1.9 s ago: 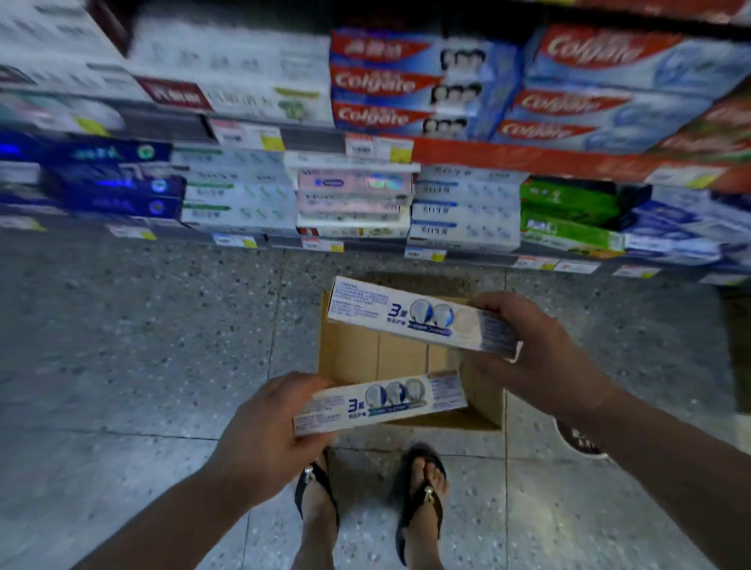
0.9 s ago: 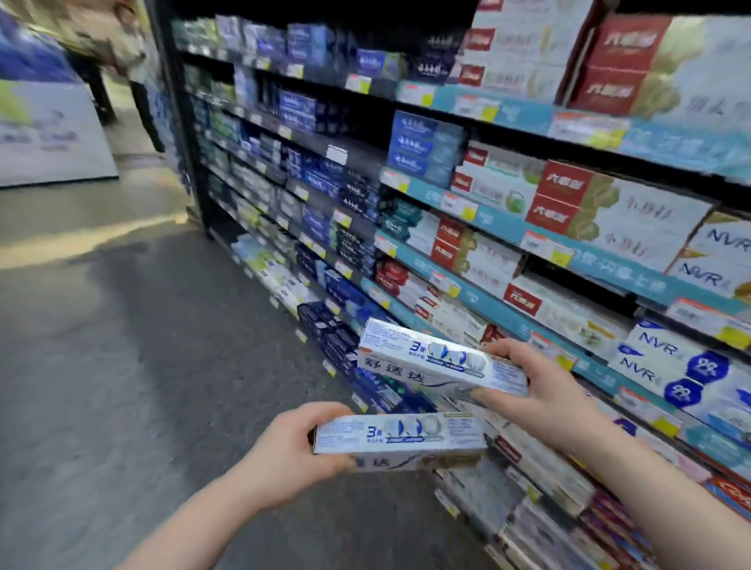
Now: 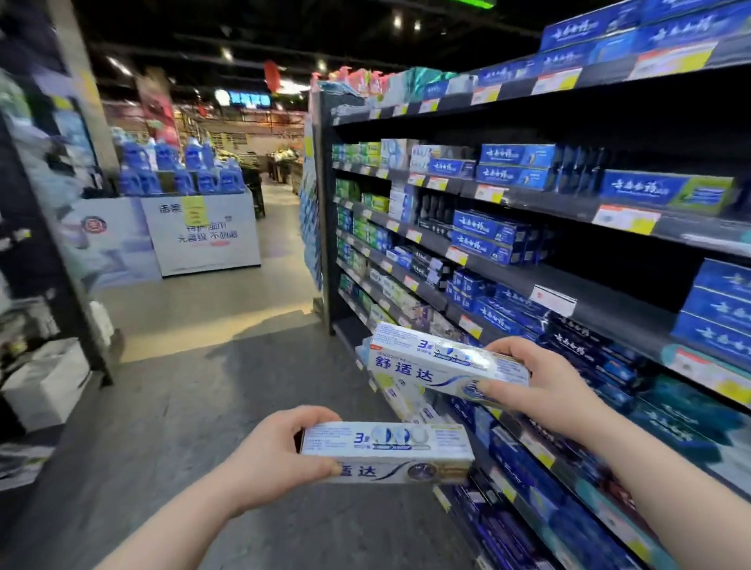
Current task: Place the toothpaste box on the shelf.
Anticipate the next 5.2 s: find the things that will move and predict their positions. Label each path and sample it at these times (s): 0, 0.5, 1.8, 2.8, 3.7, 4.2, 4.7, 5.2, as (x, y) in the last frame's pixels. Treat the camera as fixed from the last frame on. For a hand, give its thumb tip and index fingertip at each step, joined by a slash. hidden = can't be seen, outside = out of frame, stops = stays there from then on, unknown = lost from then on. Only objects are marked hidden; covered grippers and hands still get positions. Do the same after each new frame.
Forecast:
white Sensodyne toothpaste box: (447, 364) (397, 258) (406, 153) (418, 152) hidden hidden hidden hidden
white Sensodyne toothpaste box: (386, 452) (356, 309) (376, 199) (382, 169) (414, 153) stops
left hand: (335, 469)/(345, 435) (329, 321)/(335, 303) (363, 203)/(367, 195) (372, 175)/(387, 168) (409, 151)/(415, 143) (406, 158)/(400, 160) stops
right hand: (474, 384)/(478, 356) (414, 268)/(414, 252) (411, 153)/(416, 148) (419, 149)/(432, 147) (421, 153)/(432, 158) (420, 162)/(432, 159) stops

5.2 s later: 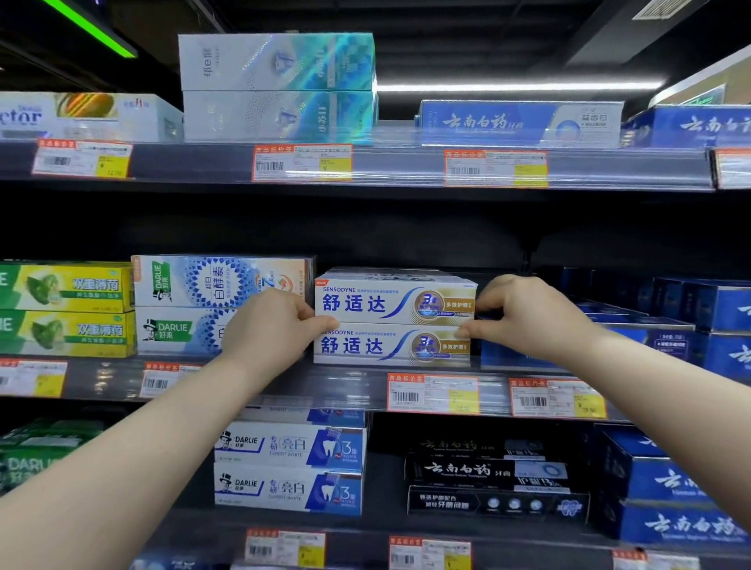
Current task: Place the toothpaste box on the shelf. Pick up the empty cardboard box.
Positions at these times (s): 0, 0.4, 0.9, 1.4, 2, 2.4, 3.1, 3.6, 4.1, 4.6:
left hand: (339, 312)/(320, 332) (340, 317)/(320, 319) (350, 356)/(331, 331) outside/(487, 568) unknown
right hand: (452, 330)/(459, 322) (453, 329)/(457, 312) (465, 328)/(475, 283) outside/(649, 553) unknown

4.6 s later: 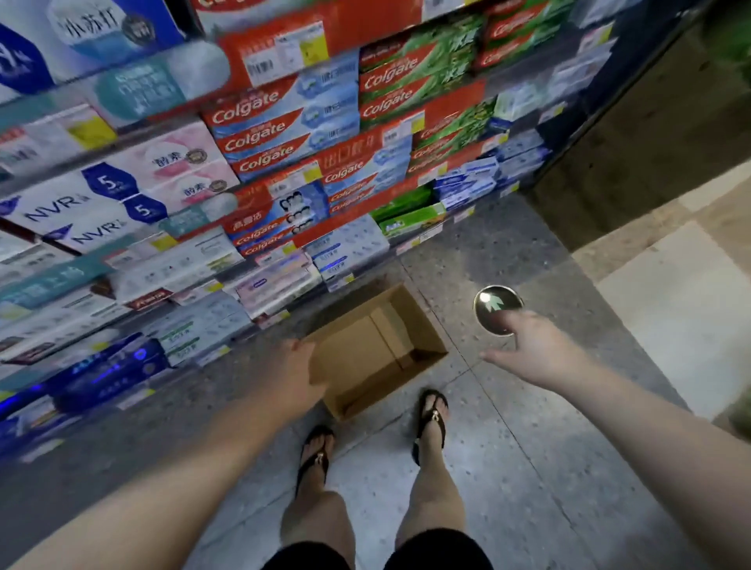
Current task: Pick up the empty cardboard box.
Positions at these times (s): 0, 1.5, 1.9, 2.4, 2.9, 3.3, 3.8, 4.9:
open brown cardboard box: (371, 350) (369, 351) (369, 361) (337, 406) outside hidden hidden hidden
left hand: (333, 380)/(317, 342) (335, 376)/(301, 369) (326, 388)/(286, 387) (260, 492)/(181, 532) outside unknown
right hand: (476, 351)/(485, 316) (416, 328)/(423, 310) (414, 328)/(426, 311) (399, 334)/(404, 292) outside/(123, 483) unknown

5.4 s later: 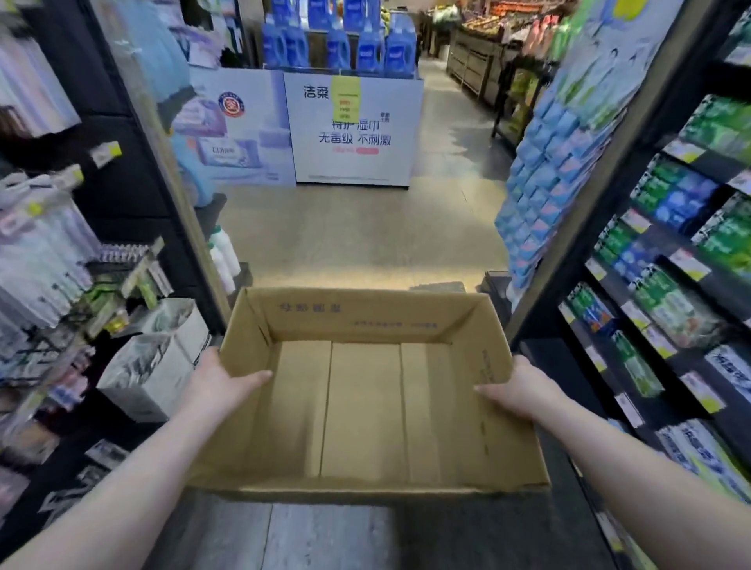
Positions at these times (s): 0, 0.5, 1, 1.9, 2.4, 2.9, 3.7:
open brown cardboard box: (367, 396) (343, 249) (375, 189) (408, 140) (445, 142) (468, 166) (458, 236)
left hand: (272, 367)/(221, 352) (284, 227)/(259, 221) (337, 168)/(320, 161) (387, 127)/(378, 121) (435, 128)/(430, 124) (463, 154)/(460, 151) (451, 222)/(454, 219)
right hand: (469, 384)/(503, 365) (406, 244)/(430, 243) (421, 192)/(437, 195) (439, 145)/(454, 150) (468, 151)/(480, 159) (483, 174)/(492, 182) (465, 250)/(469, 256)

